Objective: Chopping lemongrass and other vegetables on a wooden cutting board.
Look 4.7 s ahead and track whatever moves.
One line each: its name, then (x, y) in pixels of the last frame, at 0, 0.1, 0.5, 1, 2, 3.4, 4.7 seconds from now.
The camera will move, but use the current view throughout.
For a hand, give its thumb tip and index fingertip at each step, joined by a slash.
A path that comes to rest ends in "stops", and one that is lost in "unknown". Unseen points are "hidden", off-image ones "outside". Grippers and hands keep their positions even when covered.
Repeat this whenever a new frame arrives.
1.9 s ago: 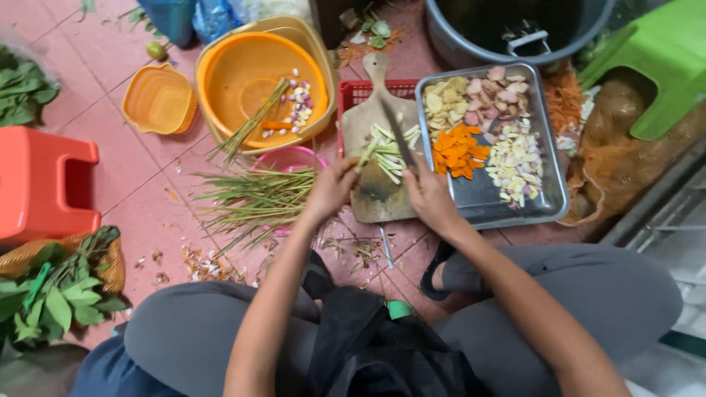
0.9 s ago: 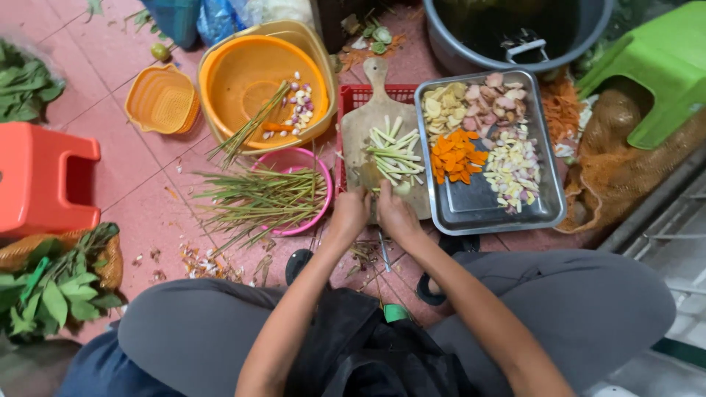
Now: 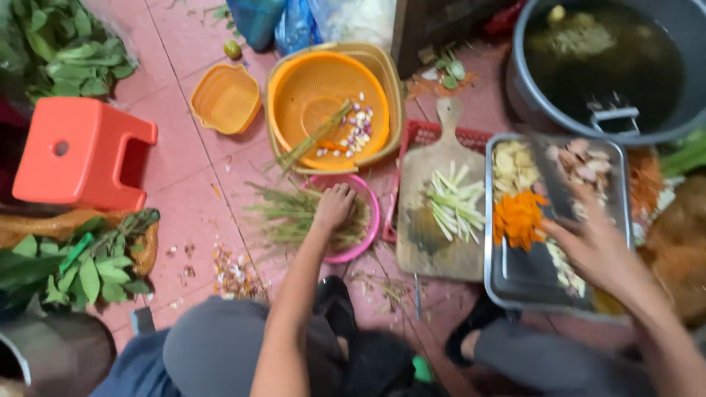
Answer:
knife with yellow handle: (555, 185) (604, 182) (628, 201) (618, 155) (527, 179) (427, 225) (430, 221)
lemongrass stalk: (318, 136) (318, 136) (314, 148) (377, 109) (316, 258) (359, 248) (367, 226)
left hand: (348, 199)/(350, 188) (340, 182)/(343, 171) (326, 154)/(318, 146) (360, 124)/(365, 122) (348, 194)/(356, 183) (395, 228)/(393, 231) (412, 221)/(409, 221)
right hand: (550, 227)/(571, 185) (587, 238)/(612, 202) (606, 243)/(639, 206) (584, 202)/(589, 178) (493, 209)/(492, 209) (436, 251)/(441, 230) (436, 240)/(445, 245)

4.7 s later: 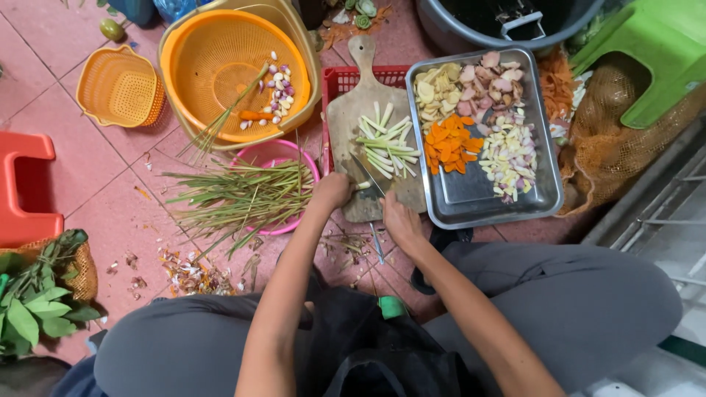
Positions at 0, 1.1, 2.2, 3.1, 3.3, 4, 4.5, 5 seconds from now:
knife with yellow handle: (372, 182) (368, 176) (365, 166) (377, 179) (390, 162) (407, 162) (413, 160) (403, 152)
lemongrass stalk: (303, 207) (303, 210) (308, 209) (318, 179) (361, 198) (387, 207) (410, 230) (389, 198)
left hand: (355, 186)/(352, 187) (355, 187)/(349, 183) (355, 200)/(357, 193) (321, 170)/(323, 158) (330, 151)/(329, 149) (333, 187)/(337, 181) (312, 183)/(311, 177) (372, 159)/(381, 153)
right hand: (381, 199)/(391, 202) (380, 198)/(383, 184) (373, 192)/(378, 181) (366, 211)/(374, 195) (370, 205)/(368, 197) (390, 204)/(384, 204) (398, 199)/(393, 197) (389, 186)/(388, 180)

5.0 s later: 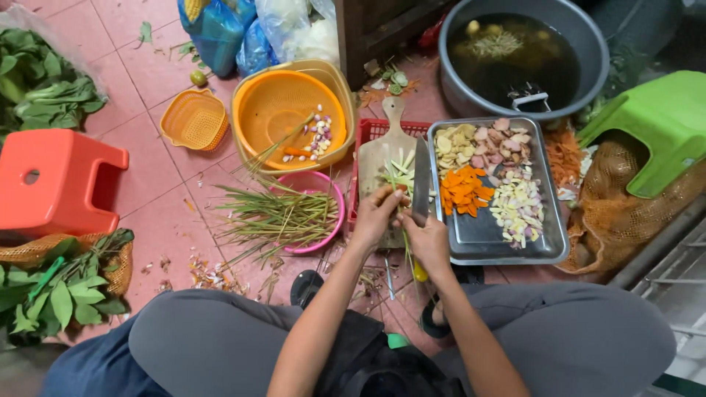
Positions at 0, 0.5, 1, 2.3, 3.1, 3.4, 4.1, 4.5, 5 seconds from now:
knife with yellow handle: (420, 187) (388, 183) (411, 200) (415, 176) (424, 184) (423, 200) (420, 198) (473, 185) (480, 187)
lemongrass stalk: (404, 226) (344, 217) (311, 216) hidden hidden hidden hidden hidden hidden
lemongrass stalk: (281, 140) (281, 140) (281, 140) (279, 75) (416, 254) (434, 285) (446, 284) (456, 274) (455, 274)
left hand: (394, 190)/(402, 187) (384, 201)/(384, 196) (345, 202)/(346, 188) (279, 96)/(280, 94) (388, 212)/(384, 193) (382, 223)/(384, 216) (322, 208)/(325, 203) (291, 172)/(295, 167) (320, 186)/(321, 178)
right hand: (405, 215)/(405, 211) (396, 205)/(400, 184) (401, 198)/(421, 184) (400, 196)/(407, 192) (399, 217)/(400, 213) (408, 234)/(403, 230) (410, 233)/(404, 236) (443, 214)/(437, 211) (445, 215)/(441, 212)

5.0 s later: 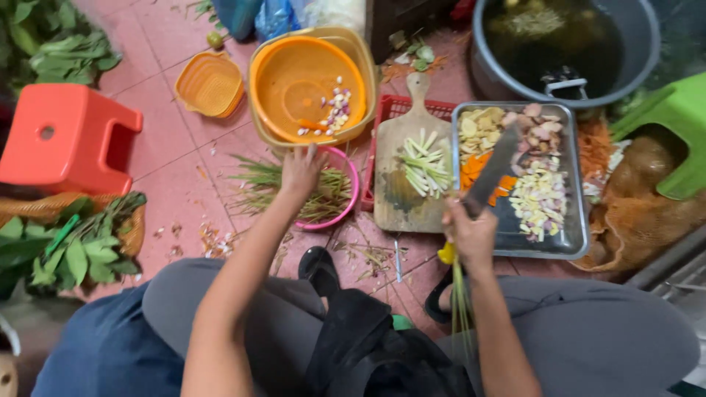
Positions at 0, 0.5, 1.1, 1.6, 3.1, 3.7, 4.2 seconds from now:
knife with yellow handle: (490, 176) (446, 185) (421, 207) (408, 208) (402, 205) (410, 203) (415, 213)
lemongrass stalk: (457, 265) (334, 159) (336, 218) (336, 217) (336, 220) (328, 214) (305, 180)
left hand: (325, 167)/(327, 159) (358, 138)/(364, 136) (384, 207)/(379, 210) (383, 208)/(380, 210) (383, 212)/(385, 208) (381, 192)/(378, 188) (294, 159)/(299, 146)
right hand: (451, 203)/(448, 200) (427, 204)/(436, 196) (426, 237)/(432, 209) (415, 233)/(421, 236) (408, 226)/(415, 229) (418, 224)/(425, 220) (423, 238)/(424, 226)

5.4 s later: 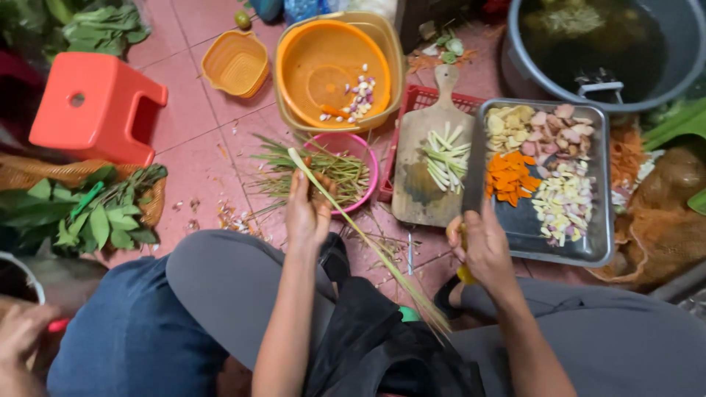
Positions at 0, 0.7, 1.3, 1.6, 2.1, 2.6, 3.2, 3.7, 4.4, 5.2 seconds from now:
knife with yellow handle: (474, 176) (468, 165) (405, 164) (402, 164) (397, 156) (387, 140) (408, 145) (451, 144) (464, 172) (477, 168)
lemongrass stalk: (364, 235) (346, 188) (329, 205) (331, 204) (341, 200) (343, 190) (343, 182) (303, 157) hidden hidden
left hand: (301, 175)/(308, 164) (406, 162)/(409, 148) (399, 193)/(395, 188) (399, 191)/(393, 188) (393, 183)/(391, 180) (393, 174)/(390, 171) (408, 175)/(402, 166) (358, 168)/(361, 158) (321, 217)/(326, 218) (344, 215)/(343, 199)
right hand: (454, 217)/(454, 191) (461, 201)/(480, 173) (410, 198)/(417, 174) (404, 190)/(413, 176) (401, 183)/(411, 173) (395, 165)/(406, 163) (413, 172)/(425, 166) (444, 169)/(465, 162) (446, 200)/(459, 198) (455, 197)/(463, 202)

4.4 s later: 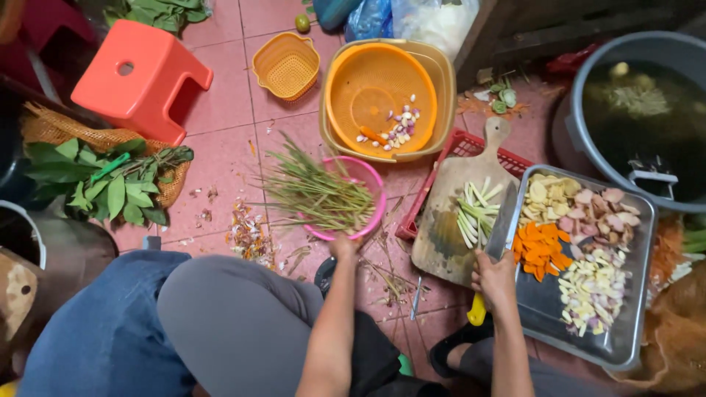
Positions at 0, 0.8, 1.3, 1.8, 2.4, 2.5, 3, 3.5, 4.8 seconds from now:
knife with yellow handle: (501, 226) (518, 229) (484, 211) (504, 211) (476, 222) (482, 230) (524, 240) (542, 246) (601, 242)
left hand: (340, 229)/(344, 231) (363, 233)/(366, 217) (407, 280)/(404, 276) (408, 242)/(407, 241) (410, 225)/(408, 223) (408, 226)/(406, 217) (446, 225)/(450, 207) (462, 226)/(465, 216) (482, 168)/(480, 158)
right hand: (476, 250)/(490, 251) (488, 253)/(495, 260) (466, 217)/(479, 214) (478, 224)/(503, 213) (474, 249)/(498, 234) (478, 255)/(505, 241) (514, 269)/(541, 256) (517, 268)/(539, 262) (565, 265)/(583, 261)

